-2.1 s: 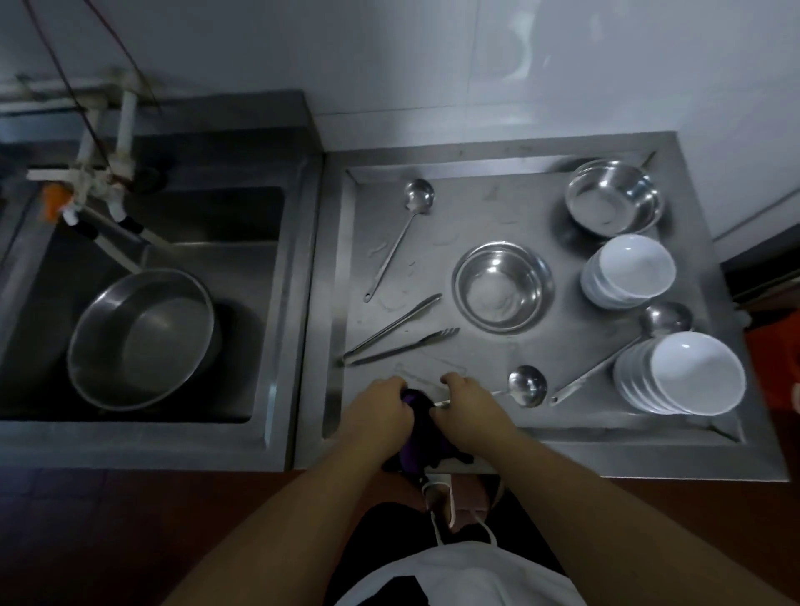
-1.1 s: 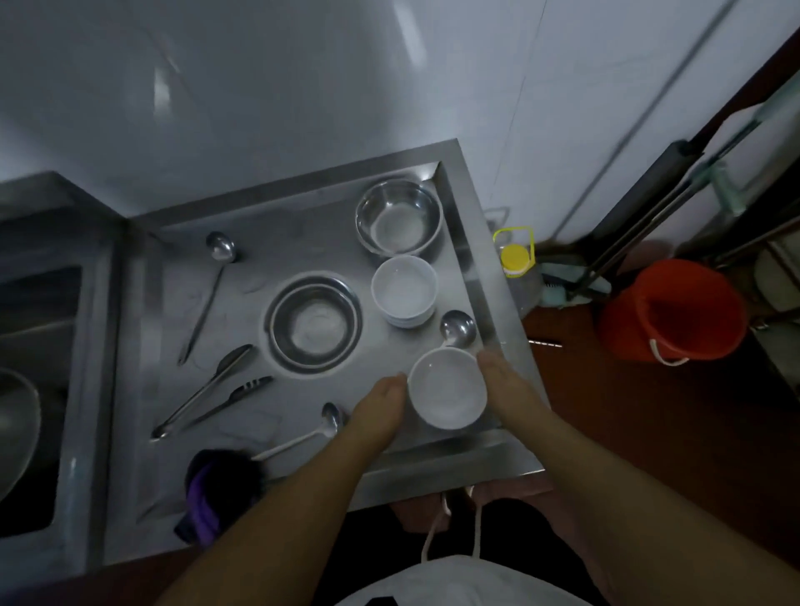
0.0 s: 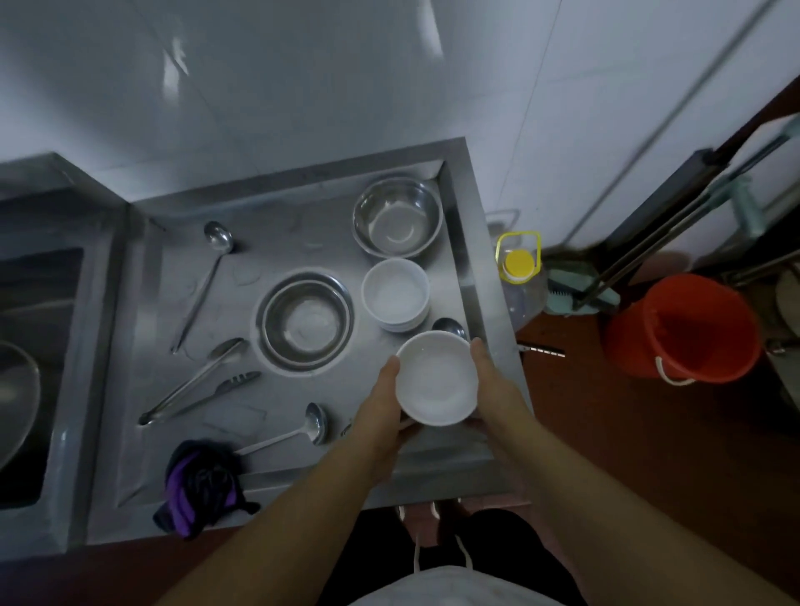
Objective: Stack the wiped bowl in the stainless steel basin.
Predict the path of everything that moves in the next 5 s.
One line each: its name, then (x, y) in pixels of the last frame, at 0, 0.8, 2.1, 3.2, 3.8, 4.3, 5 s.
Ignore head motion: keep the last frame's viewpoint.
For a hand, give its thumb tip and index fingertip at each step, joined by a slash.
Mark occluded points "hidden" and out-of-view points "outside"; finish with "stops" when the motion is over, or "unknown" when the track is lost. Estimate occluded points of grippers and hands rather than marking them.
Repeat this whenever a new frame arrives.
stack of white bowls: (438, 377) (388, 183) (393, 219) stops
shorter stack of white bowls: (396, 294) (396, 294) (396, 294) (391, 232) (387, 160) stops
left hand: (397, 358)/(415, 367) (349, 138)/(369, 170) (359, 205)/(369, 221) (358, 218)/(369, 230) (358, 142)/(366, 156) (359, 149)/(371, 164) (253, 423)/(253, 421)
right hand: (473, 338)/(453, 368) (417, 124)/(403, 175) (442, 195)/(439, 214) (427, 196)/(419, 233) (424, 127)/(429, 162) (432, 143)/(429, 170) (338, 377)/(347, 392)

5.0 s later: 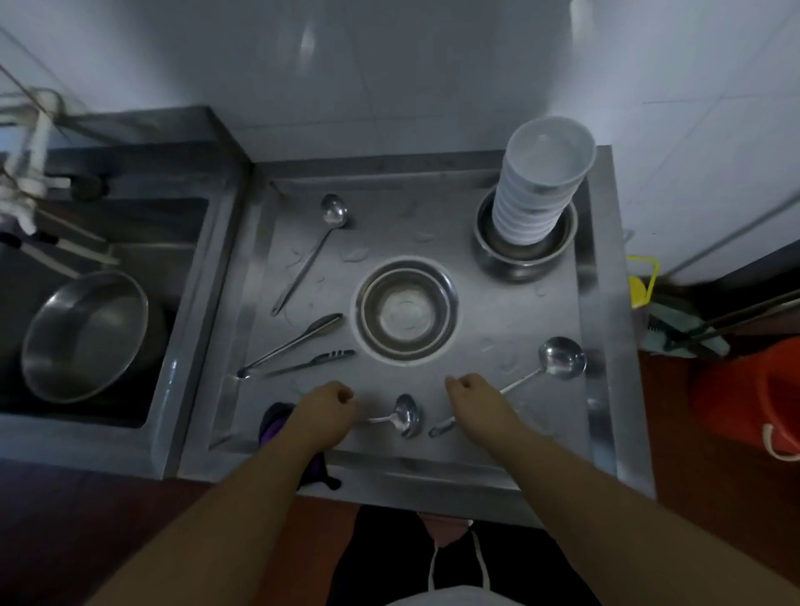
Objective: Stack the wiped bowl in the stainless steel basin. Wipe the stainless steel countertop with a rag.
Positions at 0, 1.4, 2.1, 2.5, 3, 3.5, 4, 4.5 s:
black and purple rag: (282, 435) (290, 442) (433, 507) (440, 496) (478, 477) (592, 475) (587, 473) (524, 464)
steel ladle: (375, 420) (375, 420) (370, 420) (318, 414) stops
steel ladle: (520, 381) (520, 381) (520, 381) (520, 381) (520, 381) (521, 382) (500, 380) (344, 387)
left hand: (353, 402)/(350, 398) (258, 420)/(270, 404) (320, 423)/(334, 423) (273, 413)/(296, 407) (336, 395)/(335, 394) (498, 395)/(495, 392) (481, 388)/(481, 389) (315, 405)/(319, 405)
right hand: (450, 376)/(452, 392) (305, 429)/(319, 409) (442, 491)/(459, 473) (451, 478)/(468, 458) (483, 461)/(499, 440) (590, 459)/(599, 441) (581, 456)/(590, 437) (523, 442)/(536, 427)

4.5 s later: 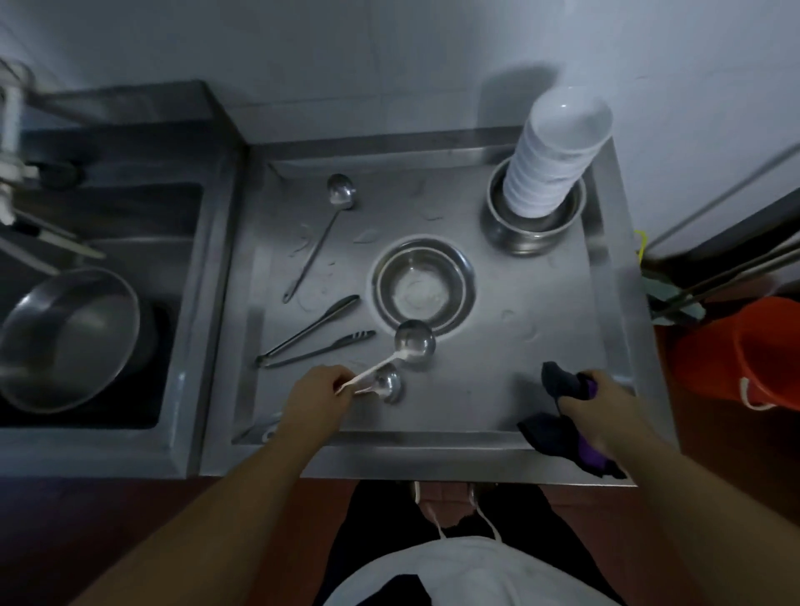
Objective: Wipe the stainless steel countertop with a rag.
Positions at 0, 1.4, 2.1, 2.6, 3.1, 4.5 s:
black and purple rag: (569, 421) (504, 458) (435, 345) (518, 417) (518, 422) (551, 295)
steel ladle: (378, 366) (352, 396) (350, 387) stops
left hand: (350, 385)/(354, 386) (319, 409)/(328, 401) (354, 370)/(357, 356) (407, 348)/(413, 336) (432, 354)/(433, 338) (465, 347)/(466, 338)
right hand: (561, 402)/(571, 388) (500, 448)/(519, 419) (433, 345)/(435, 321) (518, 430)/(511, 397) (514, 440)/(500, 402) (550, 304)/(551, 271)

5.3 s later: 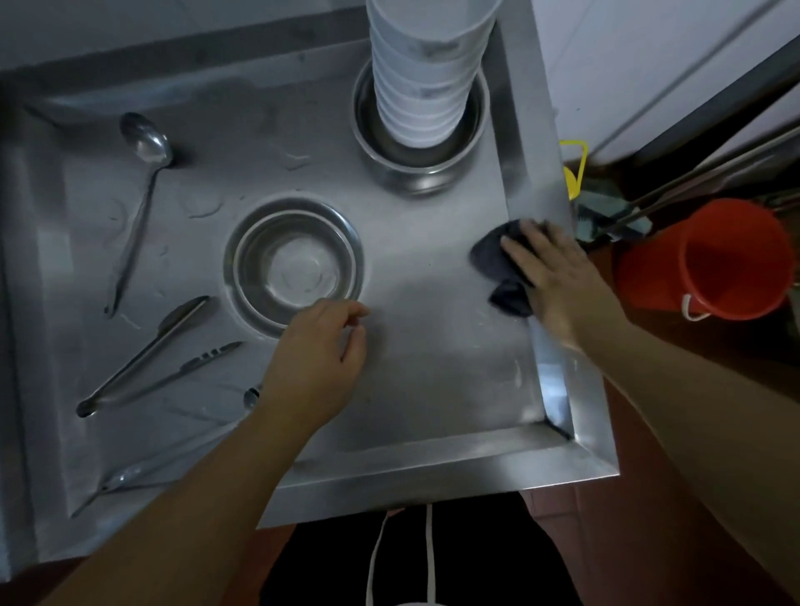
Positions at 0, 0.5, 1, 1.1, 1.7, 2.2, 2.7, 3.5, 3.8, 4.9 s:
stack of white bowls: (421, 111) (421, 111) (421, 111) (421, 111) (421, 111) (346, 133) (292, 148) (302, 158) (300, 157) (434, 89)
shorter stack of white bowls: (431, 28) (431, 28) (431, 28) (431, 28) (431, 28) (325, 21) (230, 46) (233, 56) (240, 50) (445, 6)
stainless steel basin: (420, 141) (420, 141) (420, 141) (420, 141) (420, 143) (344, 159) (289, 171) (290, 179) (295, 176) (431, 122)
black and purple rag: (510, 264) (387, 288) (285, 156) (312, 191) (445, 266) (447, 265) (448, 177) (421, 75) (387, 120) (464, 279)
left hand: (357, 327)/(363, 310) (247, 267)/(248, 249) (206, 255)/(213, 237) (220, 245)/(225, 223) (373, 143)/(374, 146) (291, 159)/(292, 153) (233, 165)/(237, 164) (236, 163)/(235, 147) (237, 165)/(235, 152) (361, 138)/(362, 137)
right hand: (535, 289)/(516, 241) (395, 314)/(399, 275) (309, 186)/(307, 141) (338, 223)/(336, 182) (449, 290)/(464, 253) (449, 287)/(464, 252) (450, 201)/(467, 162) (423, 97)/(441, 53) (400, 150)/(395, 107) (468, 302)/(470, 262)

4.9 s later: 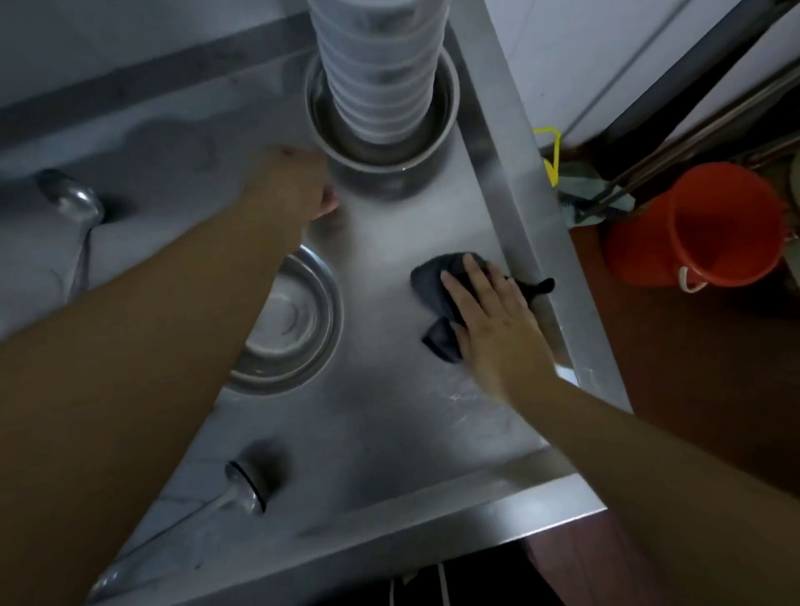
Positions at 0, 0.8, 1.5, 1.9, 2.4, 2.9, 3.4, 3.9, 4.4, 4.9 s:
black and purple rag: (452, 299) (479, 390) (177, 158) (251, 171) (346, 262) (434, 425) (486, 439) (509, 447) stops
steel ladle: (185, 525) (185, 525) (185, 525) (185, 525) (185, 525) (185, 525) (185, 525) (213, 504) (224, 499) (226, 504)
steel ladle: (184, 521) (184, 521) (184, 521) (184, 521) (184, 521) (184, 521) (184, 521) (212, 501) (224, 496) (226, 501)
left hand: (313, 157)/(313, 157) (201, 285)/(199, 277) (88, 333)/(101, 314) (66, 337)/(82, 316) (109, 398)/(126, 378) (214, 530)/(223, 516) outside/(179, 580) (134, 551)/(157, 532) (157, 537)/(172, 530) (176, 546)/(187, 552)
right hand: (461, 320)/(457, 276) (472, 420)/(483, 372) (166, 179)/(169, 130) (245, 188)/(244, 141) (346, 281)/(344, 237) (447, 443)/(423, 390) (486, 484)/(466, 427) (365, 530)/(361, 468) (364, 553)/(377, 494) (407, 511)/(420, 460)

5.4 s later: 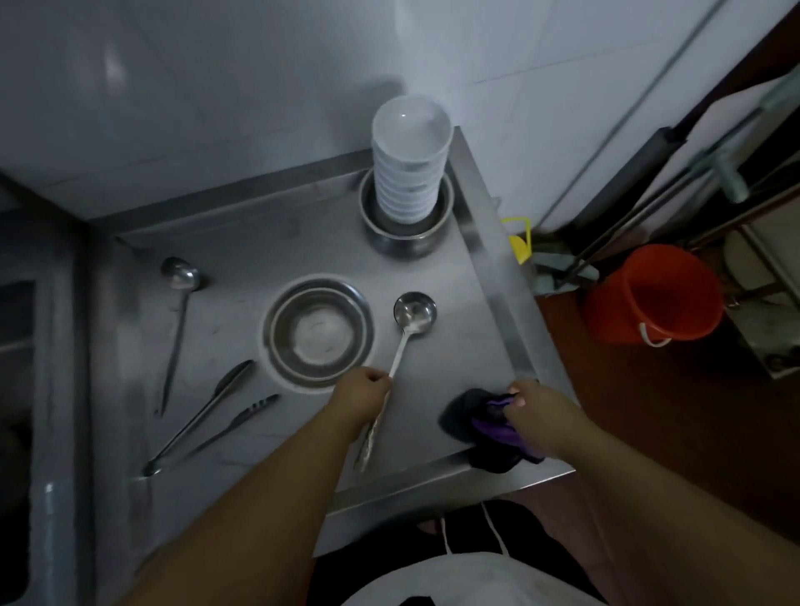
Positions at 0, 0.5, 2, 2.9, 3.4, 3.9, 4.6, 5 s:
steel ladle: (395, 365) (424, 333) stops
steel ladle: (395, 362) (424, 331) stops
steel ladle: (176, 335) (176, 335) (175, 322) (206, 339) (381, 338) (424, 330) (417, 330) (417, 330)
left hand: (389, 379)/(395, 384) (419, 341)/(421, 344) (162, 361)/(165, 363) (191, 346)/(200, 347) (372, 352)/(375, 350) (412, 347)/(419, 345) (389, 352)/(394, 350) (258, 403)/(260, 402)
right hand: (512, 405)/(509, 398) (533, 407)/(522, 396) (342, 418)/(350, 400) (367, 426)/(372, 412) (490, 398)/(487, 391) (543, 408)/(525, 401) (504, 408)/(492, 400) (411, 413)/(414, 410)

